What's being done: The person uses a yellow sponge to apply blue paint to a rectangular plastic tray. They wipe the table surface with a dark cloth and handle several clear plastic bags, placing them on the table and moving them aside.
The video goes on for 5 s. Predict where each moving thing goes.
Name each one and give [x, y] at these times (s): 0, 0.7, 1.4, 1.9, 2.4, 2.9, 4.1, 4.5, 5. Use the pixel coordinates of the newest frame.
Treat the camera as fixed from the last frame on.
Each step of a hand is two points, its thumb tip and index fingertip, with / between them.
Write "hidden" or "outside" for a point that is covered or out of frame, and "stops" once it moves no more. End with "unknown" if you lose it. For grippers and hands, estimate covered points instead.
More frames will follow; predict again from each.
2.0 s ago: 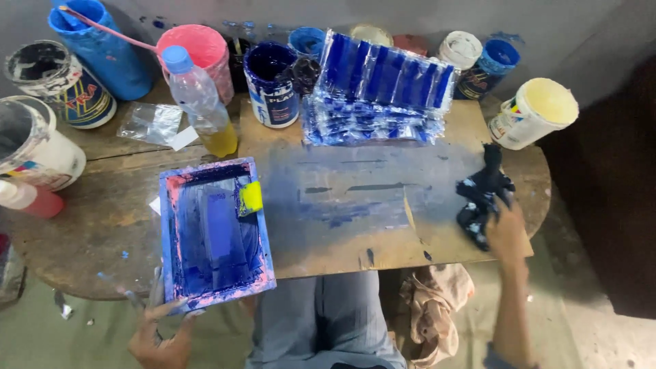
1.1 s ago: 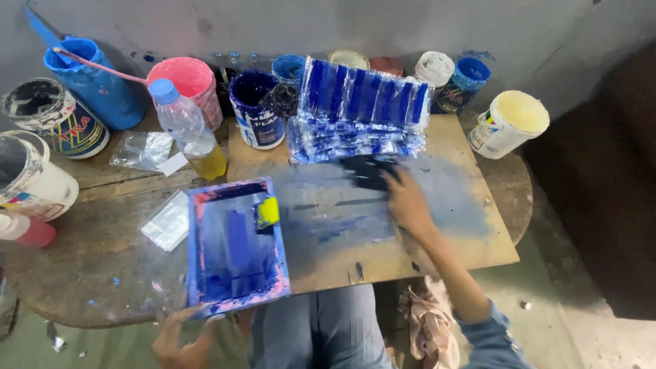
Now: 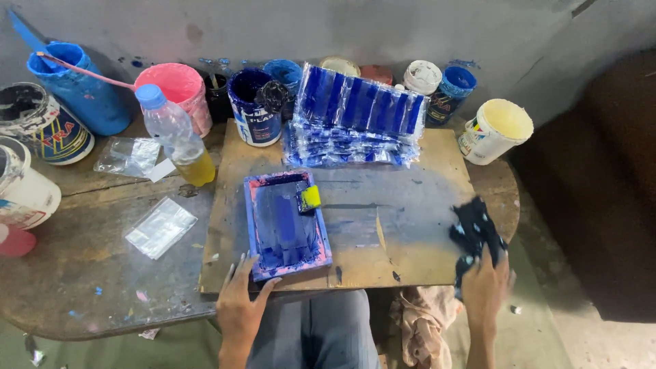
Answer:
blue rectangular tray (printing screen): [287, 223] [291, 229] [291, 229] [291, 229] [298, 228] [308, 226] [446, 165] stops
yellow sponge: [309, 199] [308, 204] [308, 204] [308, 204] [315, 202] [324, 201] [460, 151] stops
dark patterned cloth: [477, 236] [477, 228] [292, 332] [107, 278] [113, 183] stops
clear plastic bag: [161, 228] [161, 228] [161, 228] [161, 228] [161, 228] [171, 221] [168, 226] [139, 219] [118, 202]
left hand: [276, 281]/[253, 257] [272, 301]/[229, 253] [277, 340]/[279, 314] [76, 288]/[57, 306] [170, 219]/[164, 205] [179, 231]/[175, 218] [161, 224]/[156, 222] [115, 220]/[123, 221] [96, 223]/[101, 210]
right hand: [478, 263]/[486, 245] [480, 249]/[487, 234] [291, 334]/[286, 316] [324, 266]/[343, 230] [339, 275]/[341, 255] [356, 269]/[353, 253] [469, 202]/[478, 192] [407, 242]/[410, 214] [375, 239]/[370, 230]

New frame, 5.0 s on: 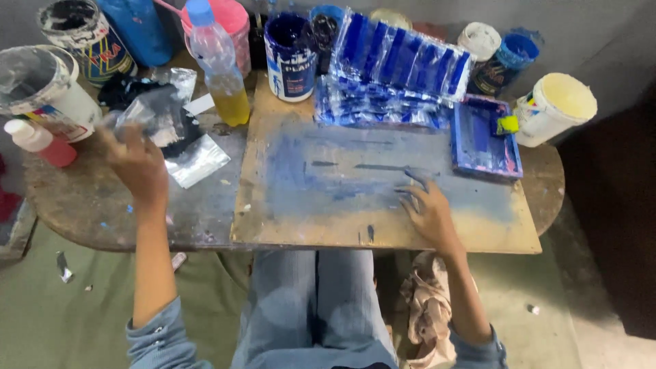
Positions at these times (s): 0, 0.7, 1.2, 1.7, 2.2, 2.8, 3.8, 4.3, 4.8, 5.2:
blue rectangular tray (printing screen): [485, 138] [485, 138] [485, 138] [485, 138] [485, 138] [485, 138] [485, 138] [481, 138] [475, 157] [361, 167]
yellow sponge: [506, 125] [506, 125] [506, 125] [506, 125] [506, 125] [506, 125] [506, 125] [504, 125] [502, 141] [391, 146]
clear plastic bag: [154, 118] [324, 154] [351, 174] [348, 158] [356, 166] [348, 162] [372, 167] stops
left hand: [131, 139]/[137, 126] [312, 133]/[290, 110] [355, 168]/[338, 154] [304, 150]/[287, 131] [320, 160]/[319, 131] [305, 168]/[298, 144] [345, 180]/[351, 149] [293, 137]/[295, 117] [290, 141]/[290, 117] [281, 128]/[284, 111]
right hand: [400, 199]/[396, 189] [344, 144]/[344, 141] [357, 156]/[364, 156] [403, 140]/[402, 147] [392, 152]/[405, 135] [390, 167]/[403, 146] [426, 156]/[432, 129] [509, 155]/[512, 129] [510, 173]/[510, 157] [397, 189]/[391, 178]

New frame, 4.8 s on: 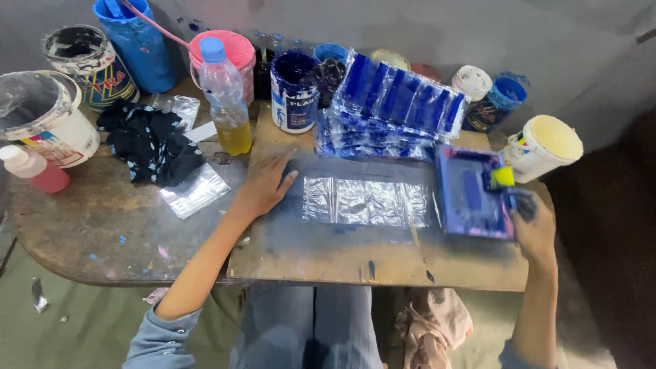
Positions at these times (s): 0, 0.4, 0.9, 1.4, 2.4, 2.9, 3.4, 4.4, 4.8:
blue rectangular tray (printing screen): [475, 193] [364, 199] [316, 194] [315, 195] stops
yellow sponge: [500, 178] [394, 180] [343, 174] stops
paint-coated stirring stick with wrapped handle: [326, 73] [326, 73] [326, 73] [326, 73] [326, 73] [331, 69] [336, 57] [347, 40] [381, 31]
left hand: [295, 173]/[295, 148] [288, 161]/[291, 144] [286, 166]/[282, 148] [285, 168]/[281, 149] [289, 158]/[277, 128] [306, 146]/[270, 97] [306, 144]/[277, 105] [303, 141]/[276, 106] [292, 128]/[268, 102]
right hand: [510, 210]/[509, 194] [401, 224]/[395, 212] [350, 217]/[340, 206] [349, 216]/[340, 205] [352, 169]/[353, 146] [317, 80]/[327, 47] [332, 60]/[345, 33] [368, 35]/[376, 8] [446, 24]/[454, 8]

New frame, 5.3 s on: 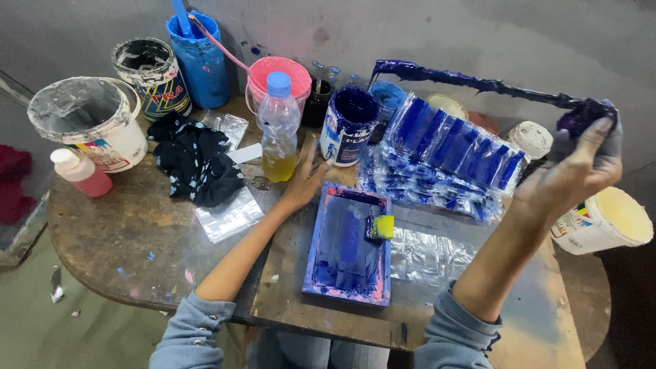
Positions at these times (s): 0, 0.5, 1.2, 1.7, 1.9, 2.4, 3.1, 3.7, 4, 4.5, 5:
paint-coated stirring stick with wrapped handle: [492, 88] [523, 109] [450, 170] [416, 172] [414, 169] [408, 167] [403, 166] [407, 164] [433, 155] [481, 147] [442, 100]
left hand: [331, 160]/[315, 137] [314, 151]/[310, 137] [313, 152]/[309, 138] [313, 151]/[310, 139] [314, 152]/[310, 139] [314, 151]/[310, 140] [313, 152]/[310, 139] [312, 152]/[309, 139] [313, 152]/[309, 140] [313, 152]/[309, 140] [325, 158]/[312, 136]
right hand: [602, 125]/[613, 126] outside [538, 141]/[535, 124] [464, 147]/[463, 123] [465, 145]/[464, 121] [448, 146]/[449, 121] [443, 135]/[443, 115] [447, 132]/[447, 111] [517, 118]/[506, 108] [610, 133]/[605, 142] [517, 107]/[521, 90]

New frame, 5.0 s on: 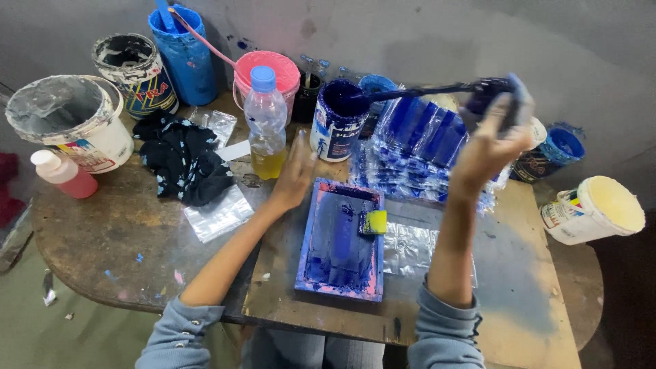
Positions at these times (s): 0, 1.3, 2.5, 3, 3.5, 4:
yellow sponge: [373, 222] [373, 222] [348, 195] [345, 200] [344, 217] [343, 236]
paint-coated stirring stick with wrapped handle: [430, 91] [371, 113] stops
left hand: [315, 153]/[301, 131] outside [317, 220]/[322, 183] stops
right hand: [504, 96]/[509, 79] [479, 90]/[468, 112] [357, 198]/[354, 193] [358, 208]/[352, 201] [361, 232]/[351, 220] [359, 253]/[350, 239]

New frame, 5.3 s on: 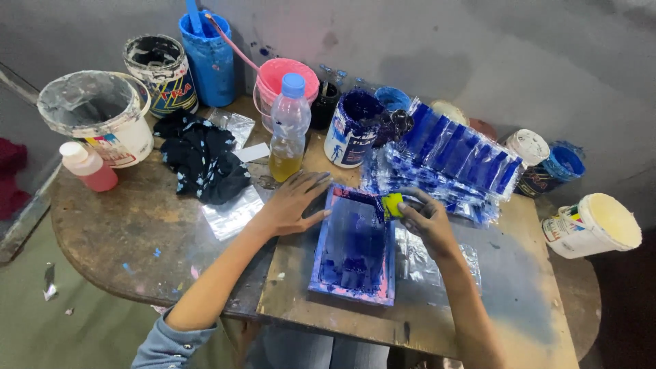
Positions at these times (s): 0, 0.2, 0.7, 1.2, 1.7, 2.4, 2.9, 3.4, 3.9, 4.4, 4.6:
blue rectangular tray (printing screen): [354, 244] [354, 244] [354, 244] [354, 244] [354, 244] [354, 241] [353, 241] [350, 239] [313, 238] [297, 230] [294, 228]
yellow sponge: [390, 207] [392, 204] [385, 212] [386, 213] [386, 213] [388, 212] [388, 211] [387, 208] [361, 211] [348, 198] [346, 195]
left hand: [331, 214]/[333, 181] [331, 215]/[334, 184] [332, 206]/[323, 184] [341, 215]/[327, 197] [343, 214]/[327, 203] [339, 213]/[329, 200] [336, 214]/[327, 197] [335, 213]/[325, 196] [308, 209]/[301, 185] [283, 198]/[280, 176] [274, 194]/[274, 172]
right hand: [400, 206]/[398, 192] [401, 204]/[400, 193] [392, 208]/[395, 197] [412, 204]/[410, 195] [399, 205]/[407, 198] [400, 216]/[408, 198] [400, 219]/[405, 198] [395, 212]/[404, 198] [385, 212]/[390, 203] [372, 220]/[382, 215] [374, 218]/[380, 212]

